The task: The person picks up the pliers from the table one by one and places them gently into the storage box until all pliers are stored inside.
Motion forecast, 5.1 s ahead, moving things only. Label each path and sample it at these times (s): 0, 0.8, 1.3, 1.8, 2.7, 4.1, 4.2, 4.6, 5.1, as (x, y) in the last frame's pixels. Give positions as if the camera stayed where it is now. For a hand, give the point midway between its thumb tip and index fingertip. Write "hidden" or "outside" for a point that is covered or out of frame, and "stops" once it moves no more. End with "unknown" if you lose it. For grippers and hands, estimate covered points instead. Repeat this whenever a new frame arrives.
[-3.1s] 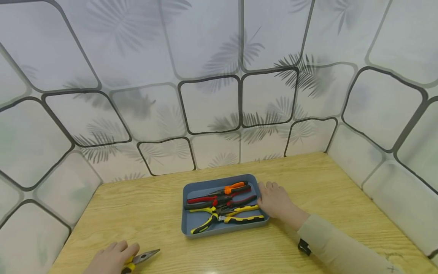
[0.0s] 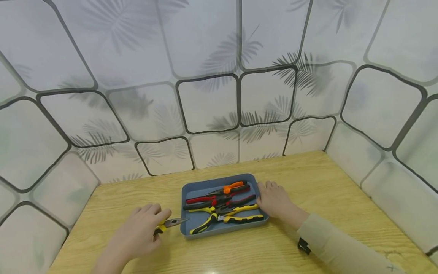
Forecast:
yellow and black needle-nose pliers: (163, 225) (174, 220) (178, 216) (184, 210) (193, 205) (205, 194) (206, 193) (210, 193) (211, 193)
left hand: (164, 226) (171, 222) (175, 218) (182, 212) (191, 206) (204, 195) (206, 195) (210, 194) (211, 193)

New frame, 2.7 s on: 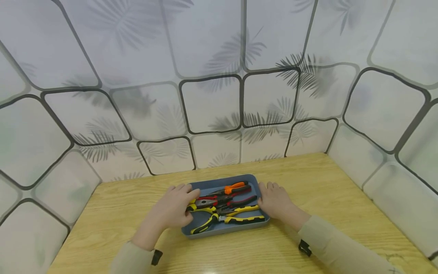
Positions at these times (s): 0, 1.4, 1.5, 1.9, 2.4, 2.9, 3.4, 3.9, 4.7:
yellow and black needle-nose pliers: (194, 205) (207, 194) (208, 194) (212, 193) (213, 193) (214, 195) (210, 192) stops
left hand: (193, 206) (206, 195) (207, 195) (211, 194) (213, 193) (214, 193) (211, 193) (206, 194) (193, 202)

